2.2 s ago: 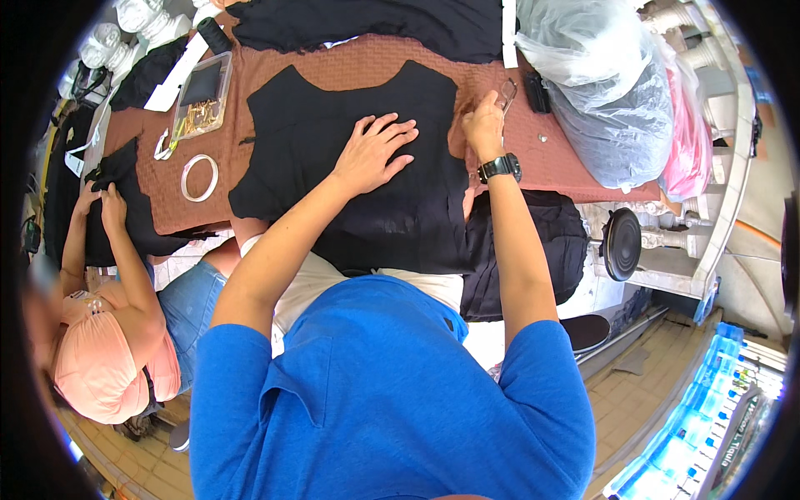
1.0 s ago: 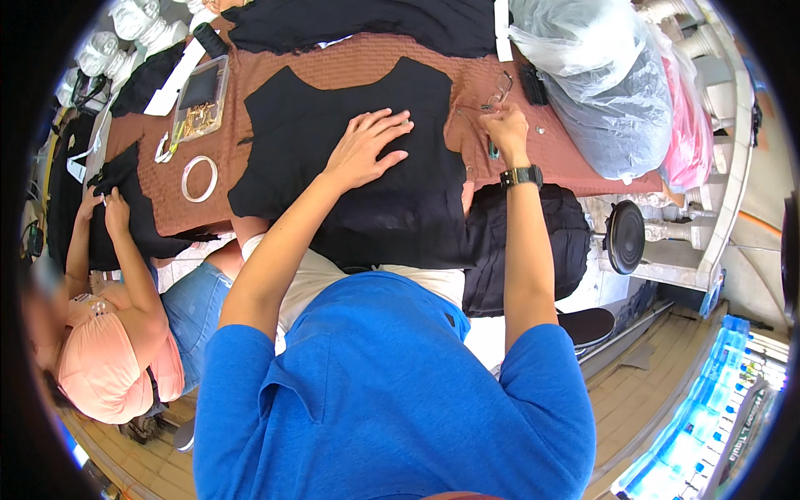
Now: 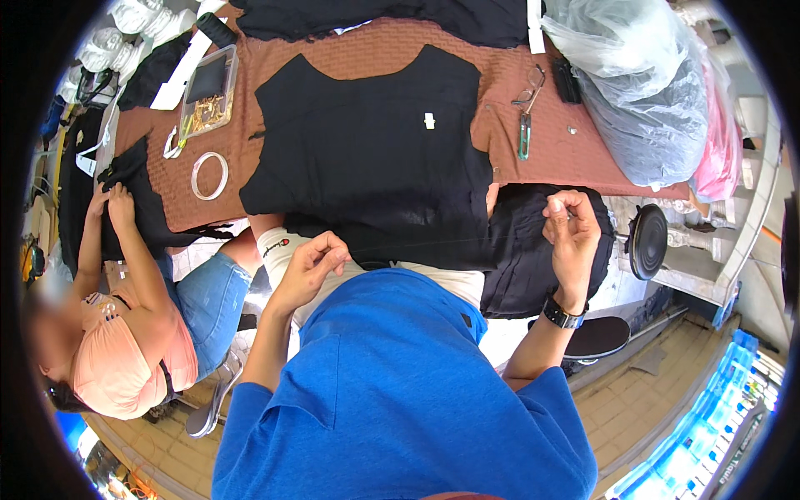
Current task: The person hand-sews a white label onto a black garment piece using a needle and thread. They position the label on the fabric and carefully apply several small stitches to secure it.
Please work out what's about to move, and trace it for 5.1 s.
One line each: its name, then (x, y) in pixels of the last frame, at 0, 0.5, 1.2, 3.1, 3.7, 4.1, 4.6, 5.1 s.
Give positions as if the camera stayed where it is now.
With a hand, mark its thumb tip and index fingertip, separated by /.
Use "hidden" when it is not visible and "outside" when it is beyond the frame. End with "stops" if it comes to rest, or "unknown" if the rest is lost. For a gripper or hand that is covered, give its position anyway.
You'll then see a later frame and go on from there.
black garment piece: (370, 154) (370, 154) (373, 155) outside outside (359, 123) (376, 133) (367, 129)
sewing needle with thread: (548, 205) (505, 154) (456, 105) hidden hidden hidden hidden (434, 123)
small white label: (429, 121) (429, 121) (429, 120) outside (387, 45) (399, 90) (407, 122) (405, 120)
left hand: (345, 248)/(344, 261) (297, 169)/(294, 167) (288, 75)/(296, 64) unknown
right hand: (555, 203)/(552, 201) (540, 174)/(541, 174) (466, 110)/(467, 103) unknown

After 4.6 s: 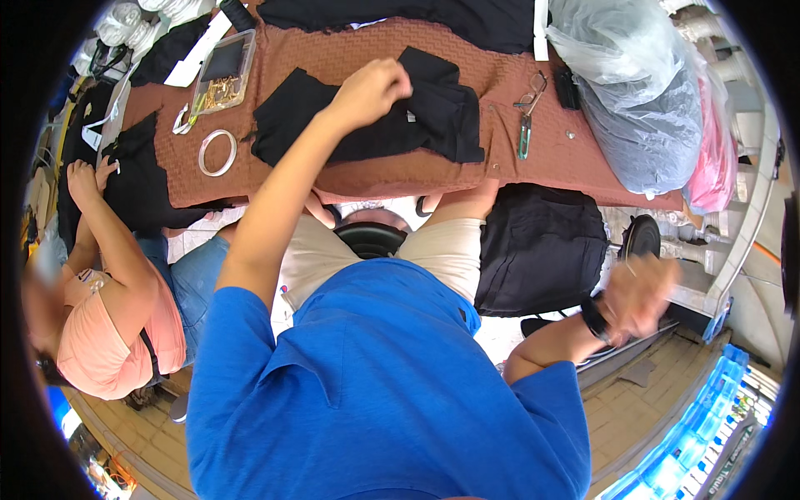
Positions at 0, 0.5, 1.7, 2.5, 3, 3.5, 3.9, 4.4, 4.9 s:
black garment piece: (381, 125) (372, 122) (383, 134) (379, 122) (381, 134) (379, 119) (392, 139) (381, 122) (382, 131)
sewing needle with thread: hidden (437, 119) (466, 118) (463, 99) (464, 97) (460, 111) hidden hidden hidden
small white label: (411, 116) (410, 115) (419, 136) (429, 150) (417, 136) (409, 144) (425, 117) (409, 128) (410, 143)
left hand: (407, 87)/(401, 83) (382, 75)/(372, 76) (394, 116)/(384, 103) (399, 131)/(384, 154) (373, 155)/(383, 116) (396, 151)/(416, 127) (392, 131)/(429, 93) (405, 138)/(412, 90) (408, 152)/(423, 102)
right hand: (642, 318)/(651, 301) (442, 127)/(447, 124) (466, 122)/(471, 122) (463, 105)/(471, 103) (464, 103)/(472, 104) (457, 115)/(464, 116) (465, 101)/(464, 98) (417, 138)/(401, 128) (425, 152)/(405, 137)

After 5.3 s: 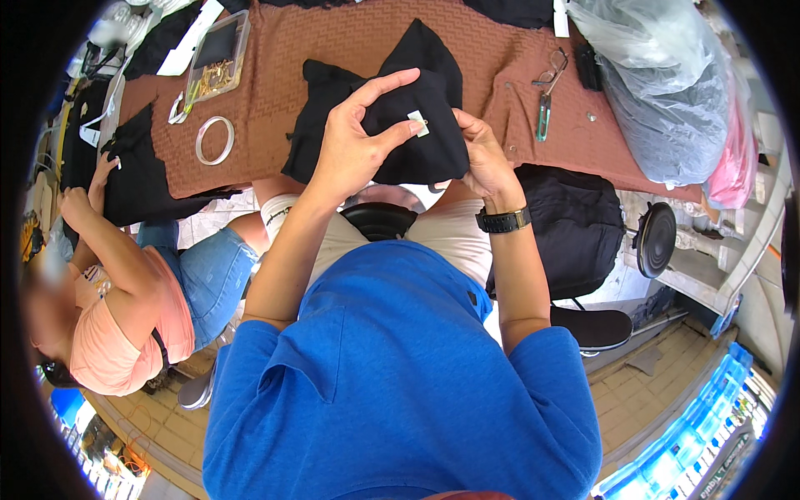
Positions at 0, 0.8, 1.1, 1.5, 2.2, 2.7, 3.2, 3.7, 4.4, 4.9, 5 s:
sewing needle with thread: hidden hidden hidden hidden (451, 103) hidden hidden hidden (421, 116) stops
small white label: (418, 124) (413, 126) (414, 126) (414, 127) (412, 124) (414, 125) (390, 112) (394, 107) (408, 117) stops
left hand: (419, 127)/(417, 77) (417, 133)/(412, 80) (418, 136)/(415, 81) (422, 134)/(414, 83) (416, 129)/(406, 78) (418, 126)/(408, 77) (392, 114)/(383, 68) (395, 109)/(386, 61) (413, 125)/(404, 64) stops
right hand: (437, 139)/(432, 121) (437, 146)/(430, 119) (436, 145)/(432, 121) (440, 138)/(429, 118) (456, 120)/(462, 93) (478, 103)/(473, 103) (717, 233)/(712, 216) (697, 199)/(698, 188) (444, 125)/(434, 111) stops

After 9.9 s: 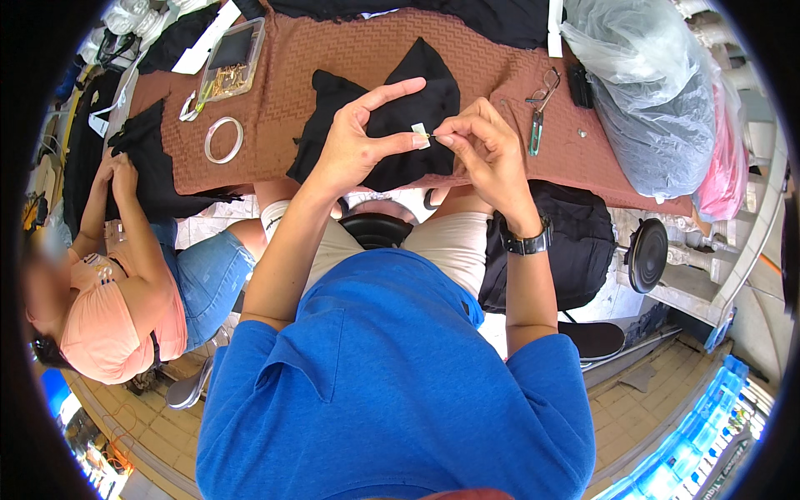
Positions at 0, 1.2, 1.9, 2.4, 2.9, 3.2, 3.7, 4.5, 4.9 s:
small white label: (421, 135) (419, 132) (399, 128) (413, 133) stops
left hand: (423, 145)/(422, 87) (420, 138)/(417, 91) (401, 132)/(398, 89) (419, 140)/(414, 88) stops
right hand: (445, 137)/(440, 132) (467, 137)/(467, 134) (680, 393)/(696, 378) (536, 188)/(535, 176) (445, 142)/(442, 130) (444, 141)/(439, 128) (444, 141)/(438, 130) (441, 136)/(440, 121) (443, 133)/(444, 128)

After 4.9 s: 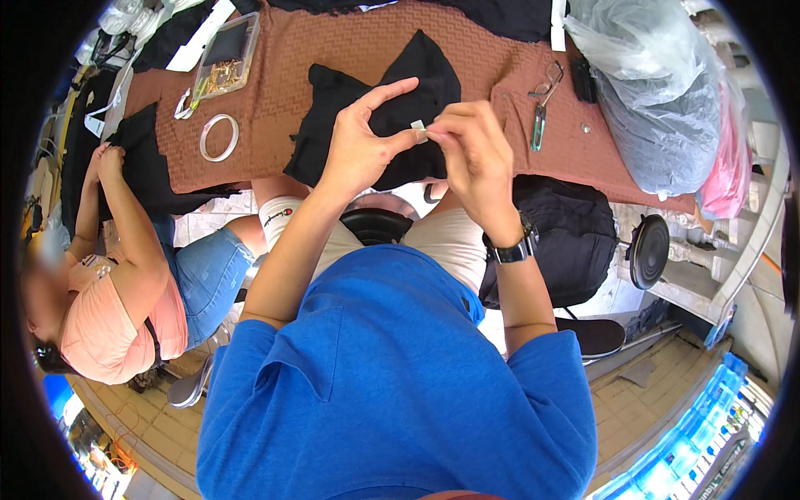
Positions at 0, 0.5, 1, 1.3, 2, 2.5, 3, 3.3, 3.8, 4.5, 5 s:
sewing needle with thread: (426, 130) (416, 134) (415, 130) (430, 134) (476, 148) (430, 130) (431, 128) (433, 127) (436, 130) (435, 132) (441, 141)
left hand: (424, 135)/(415, 84) (422, 134)/(411, 85) (423, 137)/(414, 87) (409, 132)/(403, 84) (422, 139)/(416, 83) (423, 138)/(417, 84) (423, 139)/(418, 81) (425, 137)/(420, 79) (428, 139)/(422, 81) (426, 141)/(423, 85) (433, 149)/(430, 92)
right hand: (444, 129)/(445, 124) (430, 137)/(425, 129) (429, 136)/(425, 126) (550, 153)/(565, 156) (495, 151)/(495, 146) (453, 137)/(442, 127) (454, 137)/(442, 126) (456, 135)/(445, 124) (459, 136)/(448, 127) (456, 137)/(447, 128) (452, 140)/(447, 134)

